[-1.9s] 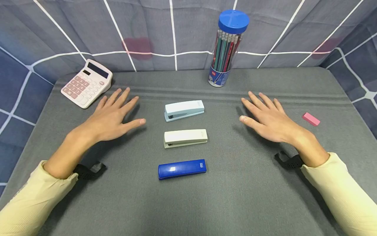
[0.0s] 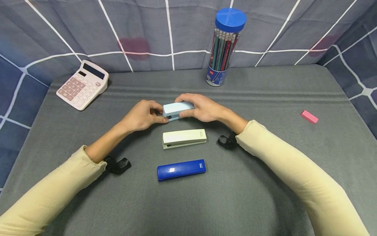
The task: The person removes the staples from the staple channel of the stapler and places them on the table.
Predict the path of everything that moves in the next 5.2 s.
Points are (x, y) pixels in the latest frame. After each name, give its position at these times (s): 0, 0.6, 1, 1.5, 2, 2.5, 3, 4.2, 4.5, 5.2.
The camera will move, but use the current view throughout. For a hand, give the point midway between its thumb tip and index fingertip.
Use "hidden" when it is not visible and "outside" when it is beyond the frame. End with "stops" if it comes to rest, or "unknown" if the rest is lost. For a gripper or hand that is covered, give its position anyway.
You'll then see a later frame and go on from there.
light blue stapler: (180, 110) (180, 109) (181, 108) (183, 110) (186, 112) (190, 111) (194, 112) stops
right hand: (176, 110) (177, 107) (178, 104) (184, 101) (196, 99) (214, 98) (221, 108) (172, 116) stops

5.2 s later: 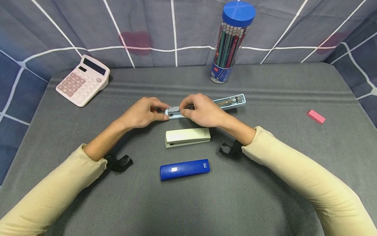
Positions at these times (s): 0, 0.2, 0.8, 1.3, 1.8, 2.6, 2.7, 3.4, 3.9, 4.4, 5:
silver staple strip: (174, 109) (173, 108) (171, 107) (171, 110) (172, 108) (176, 109) (177, 108) (198, 113) (228, 120) (249, 116) (255, 111)
right hand: (178, 113) (176, 110) (169, 108) (169, 108) (168, 112) (173, 109) (174, 109) (195, 115) (225, 123) (245, 119) (253, 112)

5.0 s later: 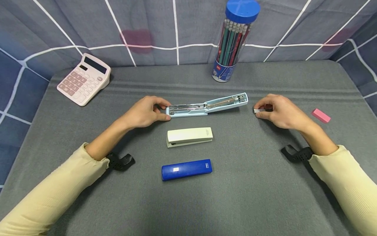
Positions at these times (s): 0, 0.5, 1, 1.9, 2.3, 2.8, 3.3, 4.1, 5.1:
left hand: (168, 112) (168, 112) (168, 112) (168, 112) (168, 111) (164, 120) (171, 141) stops
right hand: (256, 112) (257, 109) (257, 109) (232, 107) (201, 134) (200, 134) (200, 135) (182, 138) (182, 138)

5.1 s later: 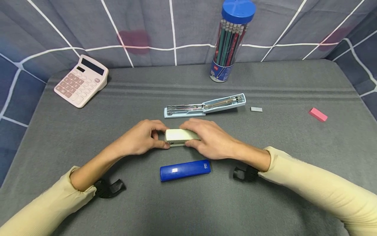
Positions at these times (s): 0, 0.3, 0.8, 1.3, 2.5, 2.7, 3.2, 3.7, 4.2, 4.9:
pale green stapler: (186, 136) (186, 135) (190, 139) (198, 138) stops
right hand: (180, 139) (183, 138) (199, 131) (229, 134) (189, 142) (184, 145) (180, 145) (180, 145) (179, 145) (172, 141)

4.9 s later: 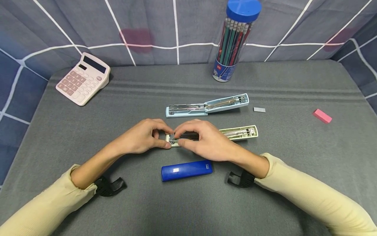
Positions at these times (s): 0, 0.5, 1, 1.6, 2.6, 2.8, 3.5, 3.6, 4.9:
silver staple strip: (173, 137) (174, 137) (177, 136) (181, 134) (210, 131) (215, 131) (262, 123) (266, 123) (265, 125)
right hand: (174, 141) (171, 138) (172, 139) (175, 135) (201, 133) (206, 135) (255, 127) (260, 127) (261, 128)

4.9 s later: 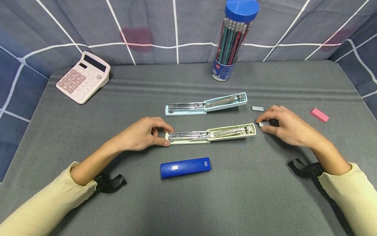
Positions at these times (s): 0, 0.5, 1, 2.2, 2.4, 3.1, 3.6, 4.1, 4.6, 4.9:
dark blue stapler: (186, 168) (186, 168) (186, 168) (186, 168) (186, 168) (183, 169) (183, 168) (187, 167) (196, 167) (201, 167)
left hand: (169, 139) (170, 139) (170, 139) (160, 158) (166, 171) stops
right hand: (259, 126) (259, 124) (252, 123) (201, 169) (200, 169) (179, 172) (179, 171) (190, 169) (212, 170) (231, 168)

